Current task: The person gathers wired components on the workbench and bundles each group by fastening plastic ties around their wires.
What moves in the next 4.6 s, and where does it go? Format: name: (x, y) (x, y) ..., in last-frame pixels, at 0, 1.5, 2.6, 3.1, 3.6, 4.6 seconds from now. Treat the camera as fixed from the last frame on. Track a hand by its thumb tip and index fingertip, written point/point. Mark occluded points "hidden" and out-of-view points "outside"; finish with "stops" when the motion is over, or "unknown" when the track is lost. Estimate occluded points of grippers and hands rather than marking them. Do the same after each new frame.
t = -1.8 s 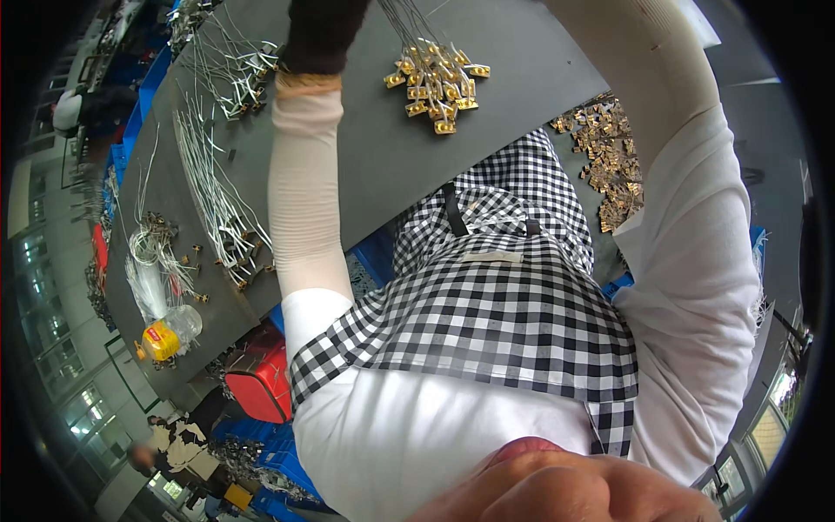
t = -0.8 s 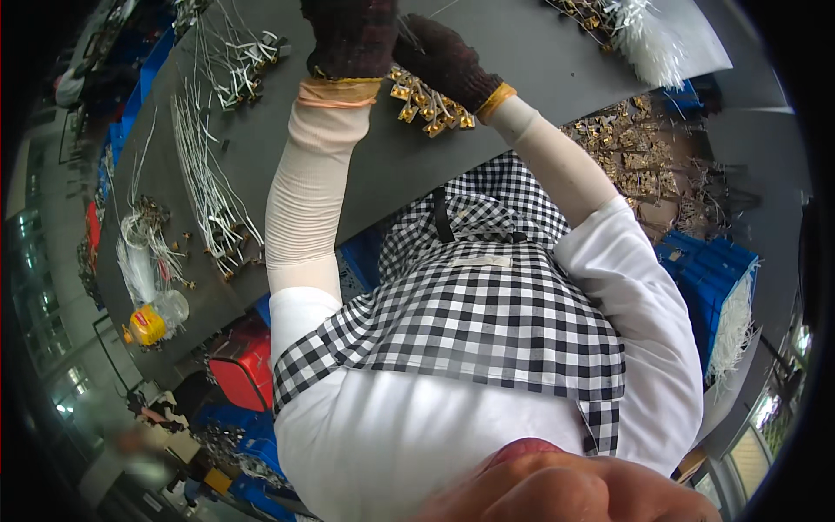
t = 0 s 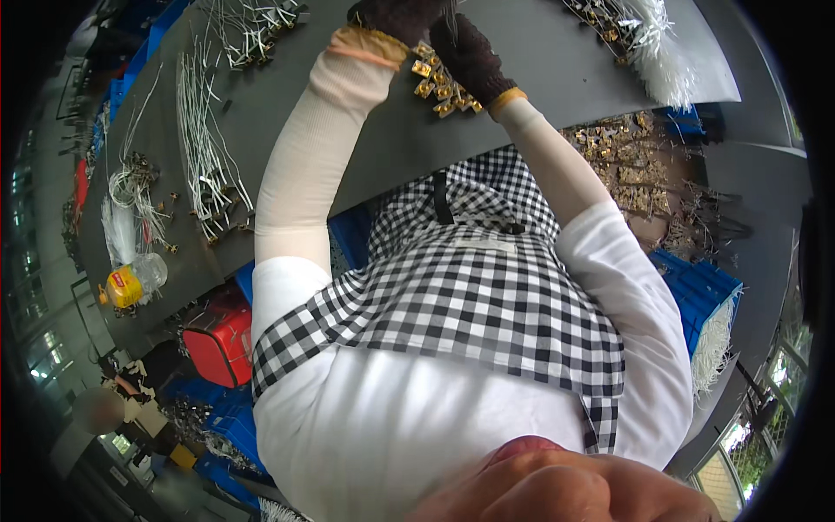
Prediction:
bundle of wires with brass ends: (441, 81) (500, 48) (507, 41) (501, 48) (497, 39) (468, 43)
white plastic tie: hidden hidden hidden hidden (605, 13) (444, 26)
right hand: (432, 38)/(437, 32) (602, 85)/(604, 82) (620, 83)/(614, 84) (634, 63)/(633, 69) (537, 23)/(539, 18) (454, 124)/(440, 89)

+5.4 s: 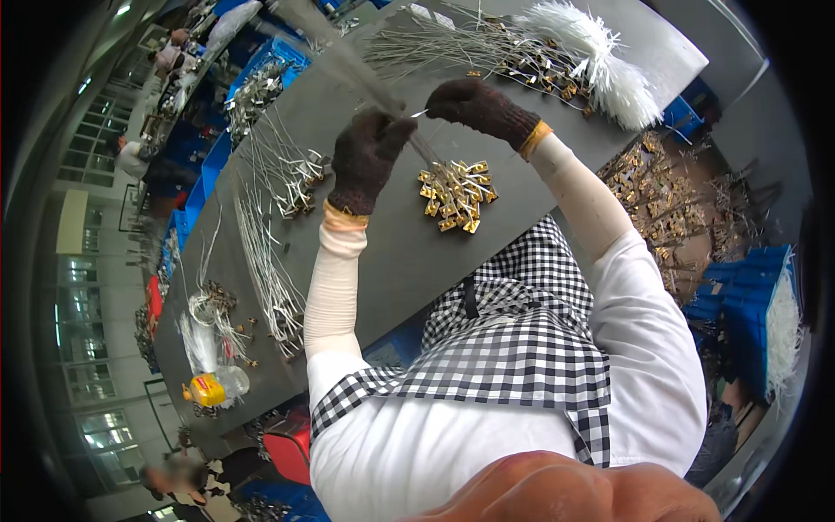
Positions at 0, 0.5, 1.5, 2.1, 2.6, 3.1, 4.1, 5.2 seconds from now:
bundle of wires with brass ends: (446, 180) (456, 195) (436, 185) (443, 192) (439, 183) (435, 189) (427, 192) (437, 198)
white plastic tie: (417, 115) (369, 142) (393, 124) (413, 159) (417, 126) (406, 147) (389, 178) (407, 129)
left hand: (401, 117)/(403, 118) (449, 145)/(450, 136) (410, 135)/(416, 127) (426, 143)/(427, 133) (386, 168)/(381, 161) (412, 140)/(408, 133) (413, 144)/(407, 134) (406, 142)/(393, 132)
right hand: (434, 115)/(432, 117) (427, 111)/(419, 102) (458, 126)/(452, 123) (429, 124)/(400, 106) (476, 85)/(463, 82) (433, 78)/(426, 76) (420, 137)/(381, 123) (416, 129)/(408, 124)

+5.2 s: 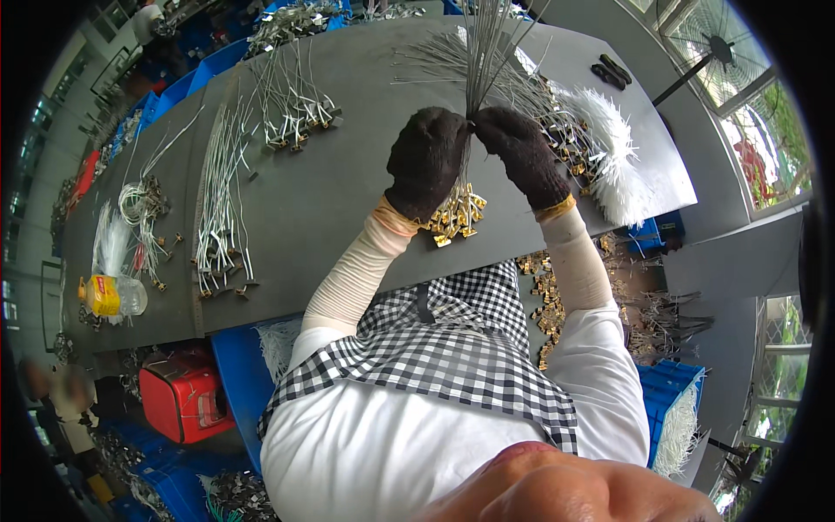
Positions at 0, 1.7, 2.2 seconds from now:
bundle of wires with brass ends: (461, 196) (557, 350) (564, 424)
left hand: (463, 134)/(459, 119) (527, 271)/(530, 257) (366, 178)/(366, 172)
right hand: (479, 129)/(472, 120) (597, 343)/(596, 331) (579, 430)/(579, 438)

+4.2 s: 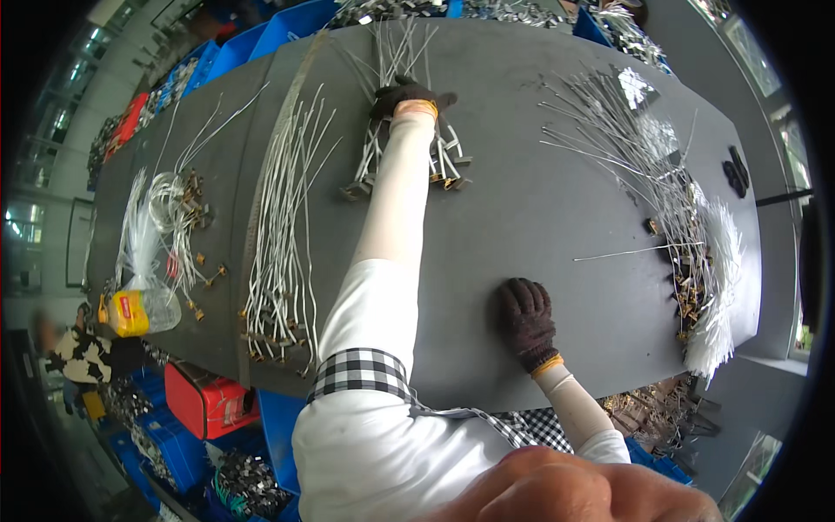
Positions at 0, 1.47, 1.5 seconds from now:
bunch of white-sleeved wires with brass ends: (404, 111) (539, 426) (559, 443)
left hand: (452, 98)/(391, 77) (555, 324)/(570, 280) (579, 350)/(588, 296)
right hand: (507, 309)/(505, 284) (529, 318)/(530, 255) (554, 345)/(548, 263)

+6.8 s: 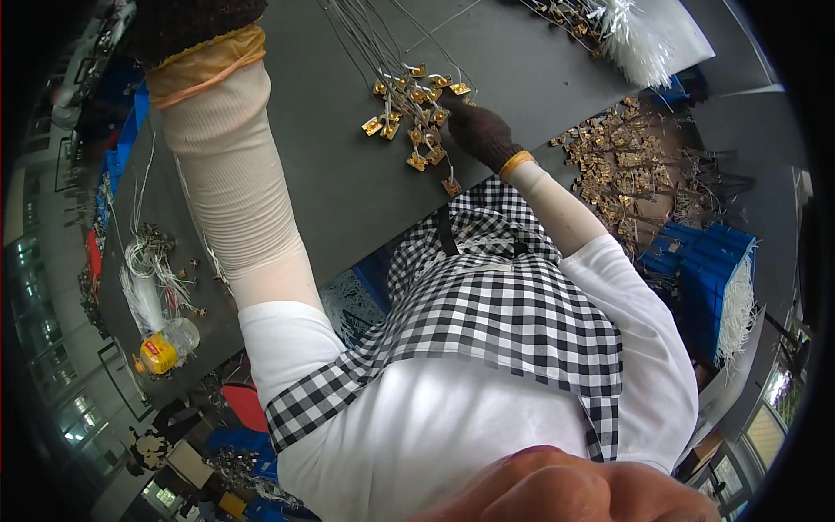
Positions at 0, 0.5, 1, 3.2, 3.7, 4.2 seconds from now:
bunch of white-sleeved wires with brass ends: (404, 94) (407, 89) (400, 77) (356, 110) (411, 85) (378, 84)
right hand: (451, 120)/(444, 104) (436, 113)/(437, 106) (468, 56)/(468, 52) unknown

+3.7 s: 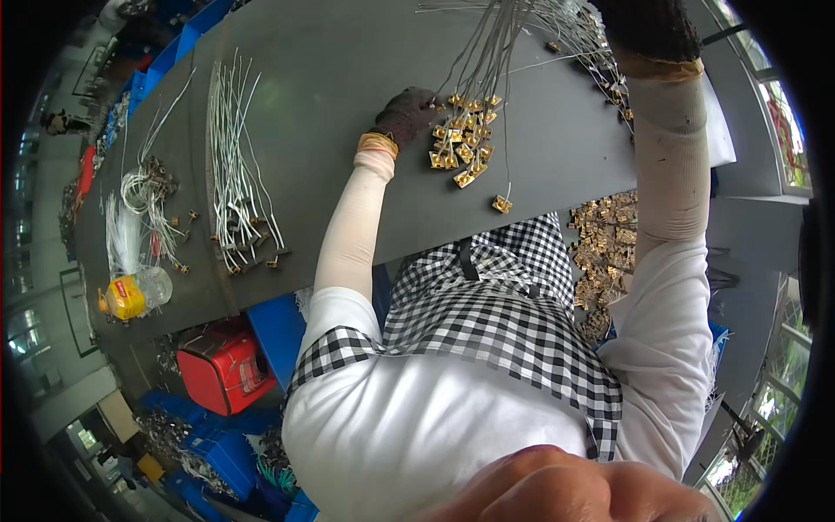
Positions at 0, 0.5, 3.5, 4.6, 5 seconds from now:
bunch of white-sleeved wires with brass ends: (470, 111) (470, 103) (450, 106) (475, 107) (469, 107)
left hand: (439, 107)/(440, 99) (436, 105)/(432, 95) (428, 129)/(427, 124) (463, 133)/(455, 129) (464, 123)/(458, 110)

